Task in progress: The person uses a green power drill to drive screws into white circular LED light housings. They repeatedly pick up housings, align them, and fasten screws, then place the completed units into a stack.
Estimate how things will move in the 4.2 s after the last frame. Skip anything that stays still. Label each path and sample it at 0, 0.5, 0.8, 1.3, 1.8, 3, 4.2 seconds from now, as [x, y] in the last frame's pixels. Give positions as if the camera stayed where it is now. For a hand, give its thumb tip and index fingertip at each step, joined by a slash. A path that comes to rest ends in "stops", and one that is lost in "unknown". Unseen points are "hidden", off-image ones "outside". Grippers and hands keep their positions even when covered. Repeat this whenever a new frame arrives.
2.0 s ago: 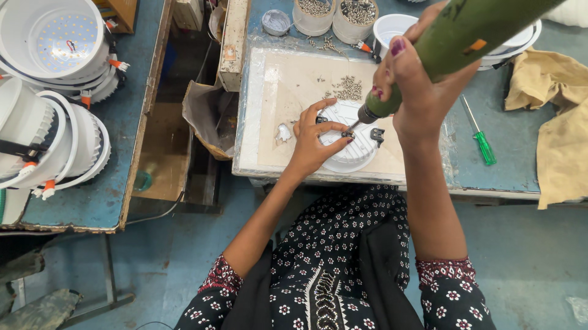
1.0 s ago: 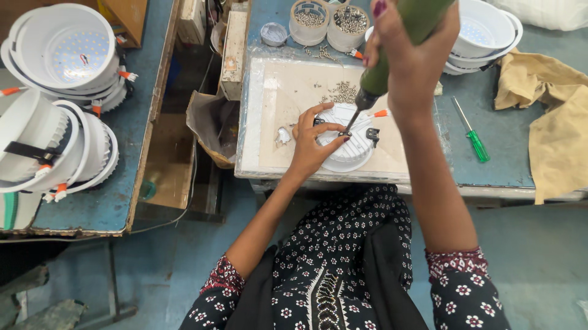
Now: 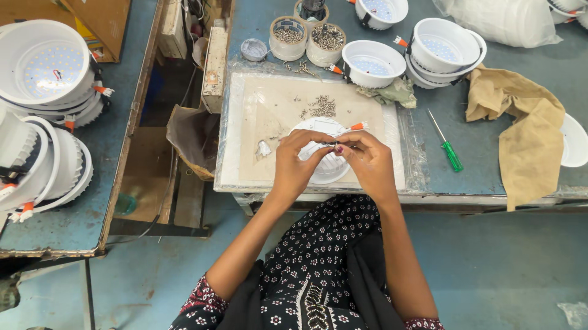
small black cable clamp: [334, 145] [330, 144] [310, 133] [312, 135] [309, 131] [325, 149] [320, 147]
left hand: [330, 149]/[328, 142] [323, 147]/[322, 144] [306, 138]/[303, 133] [309, 140]/[306, 135] [306, 139]/[306, 134] [321, 156]/[320, 150] [323, 163]/[316, 142]
right hand: [340, 149]/[339, 140] [337, 147]/[337, 142] [352, 139]/[359, 127] [334, 137]/[330, 133] [317, 154]/[320, 147] [332, 153]/[331, 147] [327, 157]/[324, 148]

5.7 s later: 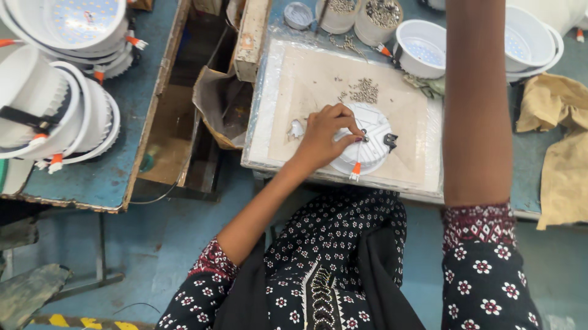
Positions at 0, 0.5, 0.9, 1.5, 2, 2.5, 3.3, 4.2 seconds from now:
green power drill: hidden [418, 21] [493, 67] [474, 72] [478, 68] [467, 68] [469, 51] [491, 72]
left hand: [358, 141]/[358, 138] [359, 144]/[356, 139] [358, 143]/[356, 138] [358, 143]/[356, 137] [356, 144]/[357, 138] [356, 145]/[357, 137] [345, 115]/[357, 100] [345, 116]/[356, 101]
right hand: [405, 42]/[413, 33] [516, 17]/[455, 10] [581, 87]/[485, 54] [552, 91]/[463, 59] [572, 77]/[471, 56] [547, 89]/[455, 55] [429, 48]/[447, 34] [460, 59]/[491, 52]

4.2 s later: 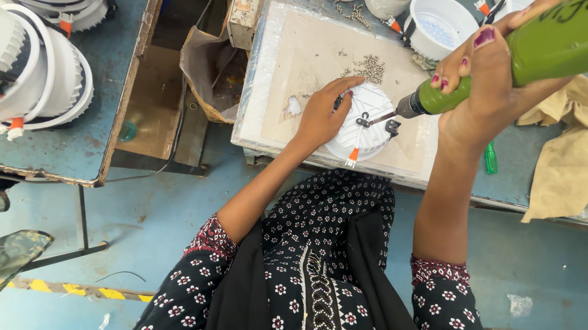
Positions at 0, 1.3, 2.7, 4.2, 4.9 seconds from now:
green power drill: [524, 57] [547, 28] hidden hidden hidden
white round LED light housing: [360, 122] [363, 117] outside hidden hidden
white round LED light housing: hidden hidden [555, 27] [368, 125] [366, 129]
left hand: [348, 95]/[362, 79] [346, 114]/[366, 95] outside [341, 120]/[354, 84] [341, 111]/[349, 92]
right hand: [491, 39]/[526, 33] [528, 0]/outside [432, 121]/[431, 121] [399, 124]/[403, 112] [376, 143]/[400, 111]

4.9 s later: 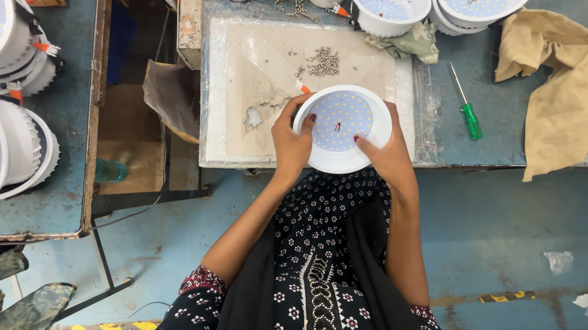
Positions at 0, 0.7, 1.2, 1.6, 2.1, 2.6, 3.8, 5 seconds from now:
white round LED light housing: [342, 128] [345, 131] [351, 129] [352, 130] [354, 130] [351, 129] [354, 129] [356, 128]
left hand: [312, 117]/[314, 98] [323, 111]/[321, 103] [323, 115]/[327, 98] [326, 110]/[327, 98] [336, 104]/[328, 98] [323, 119]/[327, 94] [336, 106]/[328, 95] [333, 114]/[330, 94]
right hand: [354, 140]/[370, 103] [363, 128]/[371, 111] [362, 136]/[382, 106] [360, 140]/[381, 107] [354, 144]/[377, 111] [366, 134]/[382, 108] [356, 145]/[377, 111] [373, 134]/[383, 111]

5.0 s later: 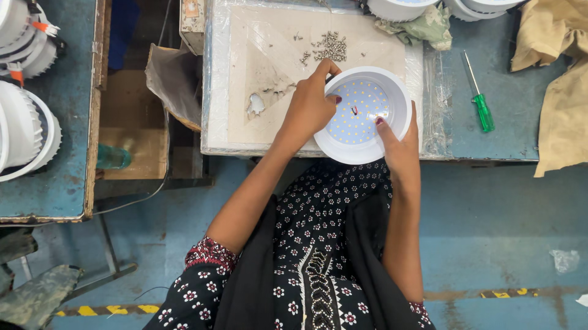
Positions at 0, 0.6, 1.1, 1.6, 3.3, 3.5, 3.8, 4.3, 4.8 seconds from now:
white round LED light housing: [362, 115] [362, 115] [362, 113] [362, 112] [330, 93] [330, 93] [330, 93] [330, 93] [324, 88]
left hand: [338, 99]/[336, 78] [344, 91]/[337, 78] [351, 88]/[338, 80] [348, 86]/[337, 76] [312, 68]/[309, 61] [325, 80]/[315, 70] [328, 87]/[315, 73] [328, 95]/[304, 77] [291, 66]/[274, 62]
right hand: [379, 121]/[390, 97] [373, 129]/[389, 96] stops

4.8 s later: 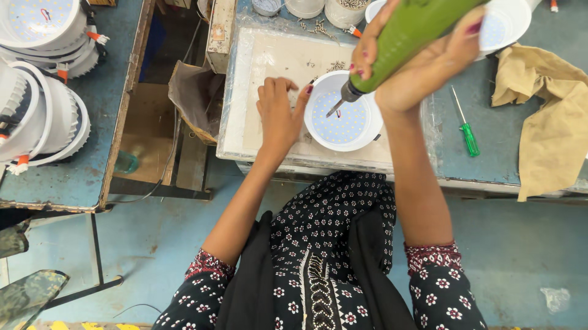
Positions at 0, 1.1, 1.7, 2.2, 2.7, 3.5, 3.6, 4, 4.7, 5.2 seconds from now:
green power drill: [409, 32] [389, 28] [441, 21] [471, 29] [467, 39] [454, 51] [444, 59] [433, 64] [443, 55] [481, 43]
left hand: [315, 92]/[301, 89] [310, 93]/[304, 106] [316, 60]/[310, 59] [345, 122]/[345, 118] [358, 133]/[343, 125] [336, 111]/[320, 96] [323, 100]/[303, 98] [313, 99]/[307, 109] [314, 97]/[305, 105] [339, 60]/[334, 56]
right hand: [495, 26]/[387, 33] [453, 25]/[367, 28] [525, 22]/[424, 21] [587, 32]/[454, 42] [584, 58]/[451, 50] [531, 71]/[422, 59] [505, 75]/[412, 65] [471, 85]/[400, 75] [498, 76]/[409, 69] [552, 62]/[447, 55]

